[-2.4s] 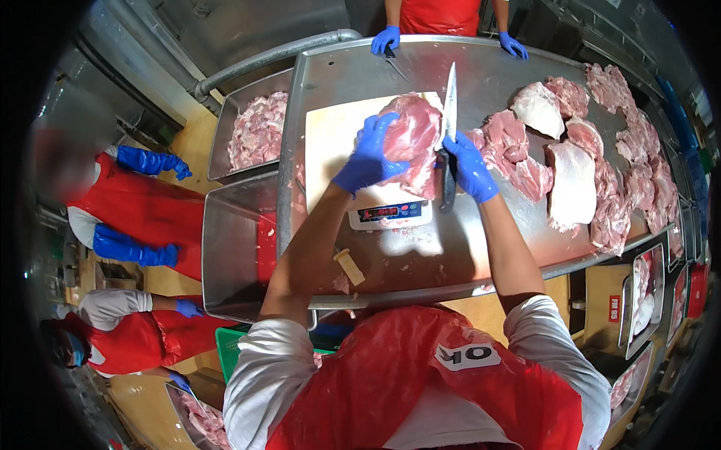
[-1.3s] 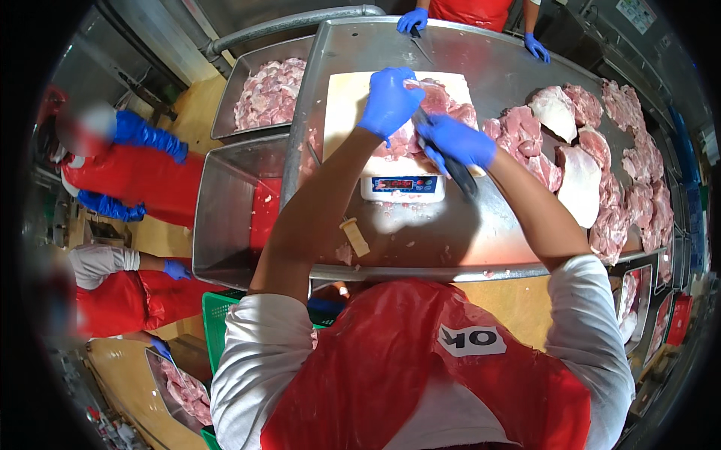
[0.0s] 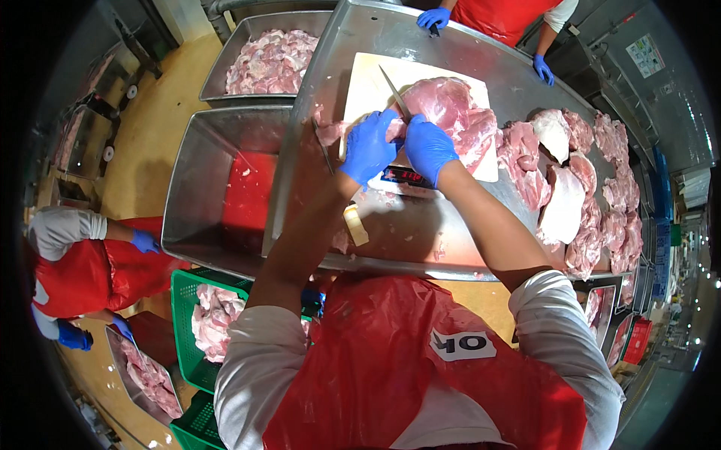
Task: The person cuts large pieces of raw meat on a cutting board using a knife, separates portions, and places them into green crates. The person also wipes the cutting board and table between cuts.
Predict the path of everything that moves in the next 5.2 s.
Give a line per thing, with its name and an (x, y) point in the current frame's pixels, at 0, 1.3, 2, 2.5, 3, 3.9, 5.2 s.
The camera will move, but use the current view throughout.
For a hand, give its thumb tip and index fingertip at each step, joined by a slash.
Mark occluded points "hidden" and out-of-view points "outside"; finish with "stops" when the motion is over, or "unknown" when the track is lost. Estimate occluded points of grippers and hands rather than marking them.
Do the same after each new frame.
black-handled butcher knife: (406, 110) (455, 158) (449, 175) (414, 111) (474, 203) (502, 157) (490, 117)
large piece of raw pork: (448, 118) (442, 107) (442, 107) (442, 101) (438, 110) (430, 114) (449, 118)
small pork scrap: hidden hidden hidden (403, 122) (370, 115) hidden hidden
left hand: (397, 137)/(394, 119) (392, 97)/(388, 78) (383, 102)/(380, 101) (403, 129)/(401, 122) (367, 121)/(368, 117) (411, 76)/(402, 70) (455, 97)/(445, 76)
right hand: (416, 134)/(419, 126) (456, 180)/(460, 174) (455, 191)/(458, 185) (422, 127)/(426, 125) (487, 221)/(489, 212) (494, 161)/(488, 157) (486, 121)/(476, 117)

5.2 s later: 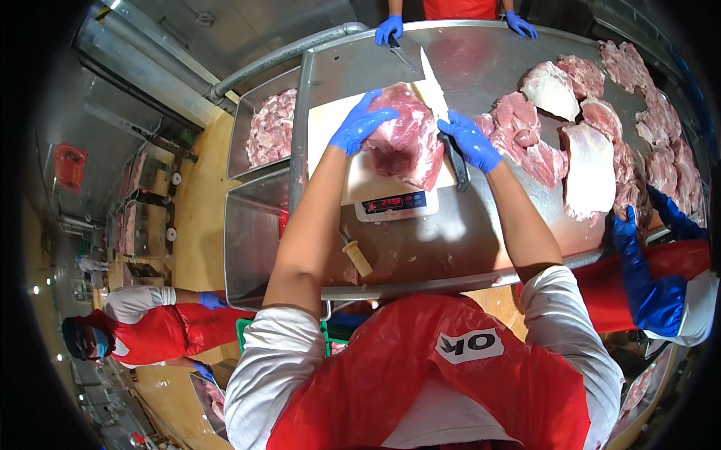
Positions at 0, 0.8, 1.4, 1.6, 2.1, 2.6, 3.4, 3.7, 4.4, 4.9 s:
black-handled butcher knife: (443, 115) (408, 179) (401, 182) (397, 175) (402, 174) (392, 183) (494, 153) (437, 87) (370, 145) (472, 203)
large piece of raw pork: (403, 135) (393, 140) (394, 137) (390, 135) (393, 138) (392, 142) (392, 142) (401, 134) (390, 128) (390, 128)
rounded pork slice: hidden hidden (380, 175) (369, 175) (382, 182) (372, 197) hidden hidden hidden hidden
left hand: (394, 114)/(385, 95) (358, 177)/(354, 161) (368, 178)/(365, 173) (358, 180)/(353, 175) (375, 198)/(375, 181) (367, 206)/(366, 195) (345, 141)/(327, 125) (422, 164)/(383, 127) (356, 169)/(353, 165) (338, 171)/(331, 170)
right hand: (438, 122)/(430, 121) (416, 194)/(420, 189) (408, 189)/(409, 180) (403, 183)/(411, 181) (419, 190)/(419, 184) (406, 192)/(410, 190) (488, 165)/(486, 172) (434, 86)/(424, 91) (379, 158)/(384, 151) (487, 221)/(490, 212)

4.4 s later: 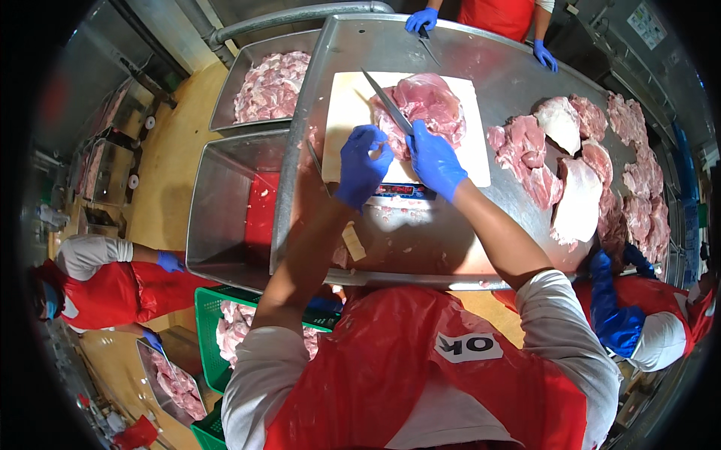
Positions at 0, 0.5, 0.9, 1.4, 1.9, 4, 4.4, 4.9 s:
black-handled butcher knife: (406, 126) (485, 207) (393, 118) (462, 191) (457, 184) (457, 103) (443, 157) (398, 180)
large piece of raw pork: (424, 111) (424, 111) (419, 110) (416, 119) (414, 119) (414, 133) (421, 128) (426, 131)
flat pork slice: hidden hidden (384, 143) (387, 161) (382, 176) hidden hidden hidden
left hand: (386, 146)/(386, 141) (365, 144)/(356, 141) (379, 143)/(371, 144) (374, 155)/(372, 157) (363, 169)/(360, 175) (397, 123)/(395, 116) (386, 162)/(390, 141) (388, 152)/(386, 150)
right hand: (412, 142)/(417, 136) (497, 227)/(500, 220) (399, 136)/(407, 134) (475, 205)/(474, 193) (472, 197)/(471, 189) (455, 104)/(447, 104) (438, 172)/(445, 171) (399, 202)/(407, 192)

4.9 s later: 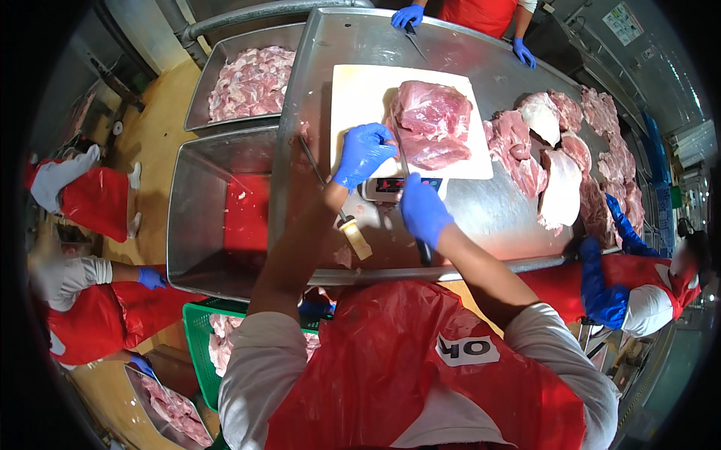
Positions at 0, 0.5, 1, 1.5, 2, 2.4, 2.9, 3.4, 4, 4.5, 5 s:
black-handled butcher knife: (406, 174) (412, 181) (495, 216) (509, 174) (438, 147) (424, 162) (449, 163) (467, 171) (459, 194) (439, 210) (519, 164)
large piece of raw pork: (431, 124) (431, 124) (431, 124) (431, 124) (420, 119) (417, 120) (429, 126) stops
small pork strip: (391, 130) (360, 127) (301, 202) hidden hidden hidden hidden hidden hidden hidden hidden
long pork strip: hidden hidden hidden hidden hidden (422, 163) (424, 184) (401, 179) (407, 197) (369, 156) (235, 338)
left hand: (397, 146)/(394, 144) (347, 123)/(351, 119) (278, 190)/(286, 180) (411, 124)/(415, 108) (424, 167)/(422, 156) (419, 171)/(418, 160) (427, 197)/(424, 189) (395, 188)/(393, 181) (398, 212)/(394, 203) (336, 119)/(318, 108) (208, 358)/(201, 342)
right hand: (408, 196)/(415, 186) (419, 210)/(422, 197) (486, 224)/(481, 231) (503, 185)/(498, 189) (448, 166)/(449, 163) (447, 179)/(440, 172) (462, 168)/(461, 165) (480, 174)/(479, 178) (472, 206)/(471, 203) (449, 221)/(448, 223) (514, 172)/(512, 181)

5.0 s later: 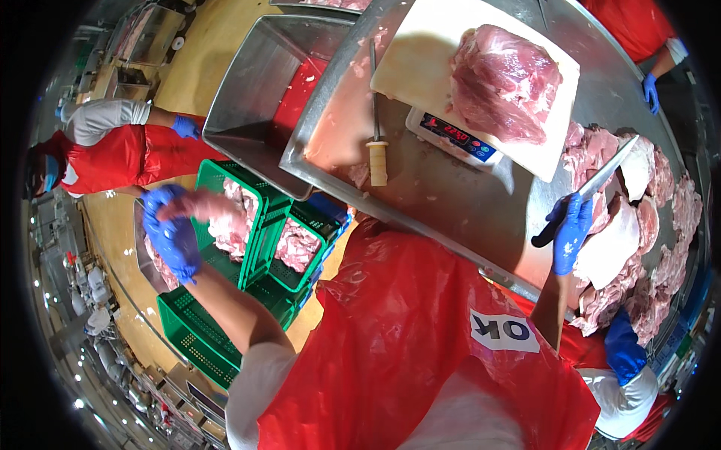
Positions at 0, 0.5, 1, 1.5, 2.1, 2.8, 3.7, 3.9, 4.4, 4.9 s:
black-handled butcher knife: (586, 189) (564, 54) (555, 104) (547, 141) (504, 112) (491, 81) (547, 106) (519, 103) (510, 51) (499, 96)
large piece of raw pork: (505, 84) (505, 84) (507, 70) (523, 82) (513, 78) (513, 63) (496, 67) (497, 71) (500, 67) (503, 56)
ragged pork trimming: hidden hidden hidden hidden hidden hidden hidden hidden (499, 7) outside
left hand: (169, 216)/(173, 200) (447, 117)/(433, 84) (518, 39)/(518, 38) (517, 74)/(521, 56) (511, 43)/(494, 30) (504, 29)/(487, 20) (466, 88)/(465, 49) (470, 60)/(464, 49) (504, 10)/(499, 7) outside
right hand: (576, 193)/(569, 201) (562, 31)/(547, 36) (550, 119)/(532, 104) (541, 145)/(532, 146) (500, 113)/(489, 123) (484, 53)/(479, 75) (538, 116)/(533, 125) (513, 111)/(507, 111) (495, 44)/(494, 56) (483, 86)/(487, 103)

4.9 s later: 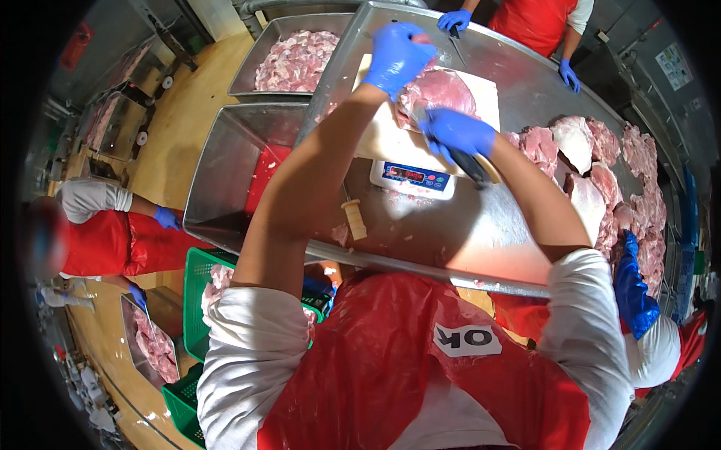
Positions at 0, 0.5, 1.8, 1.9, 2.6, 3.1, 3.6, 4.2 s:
black-handled butcher knife: (435, 132) (519, 162) (465, 149) (456, 147) (493, 172) (409, 124) (418, 134) (441, 155)
large piece of raw pork: (436, 99) (436, 99) (436, 99) (436, 99) (436, 99) (428, 96) (423, 96) (418, 112)
ragged pork trimming: (422, 51) (273, 261) hidden hidden hidden hidden hidden hidden
thick pork strip: hidden hidden hidden hidden hidden (398, 127) (399, 134) (409, 174)
left hand: (432, 50)/(429, 52) (260, 263)/(260, 246) (384, 100)/(380, 85) (395, 125)/(387, 115) (395, 137)/(388, 137) (405, 127)/(399, 131) (387, 133)/(387, 135) (399, 179)/(399, 174)
right hand: (421, 128)/(428, 140) (514, 164)/(509, 166) (462, 161)/(458, 166) (454, 156)/(460, 157) (501, 184)/(503, 177) (421, 138)/(425, 134) (427, 143)/(432, 142) (457, 163)/(453, 157)

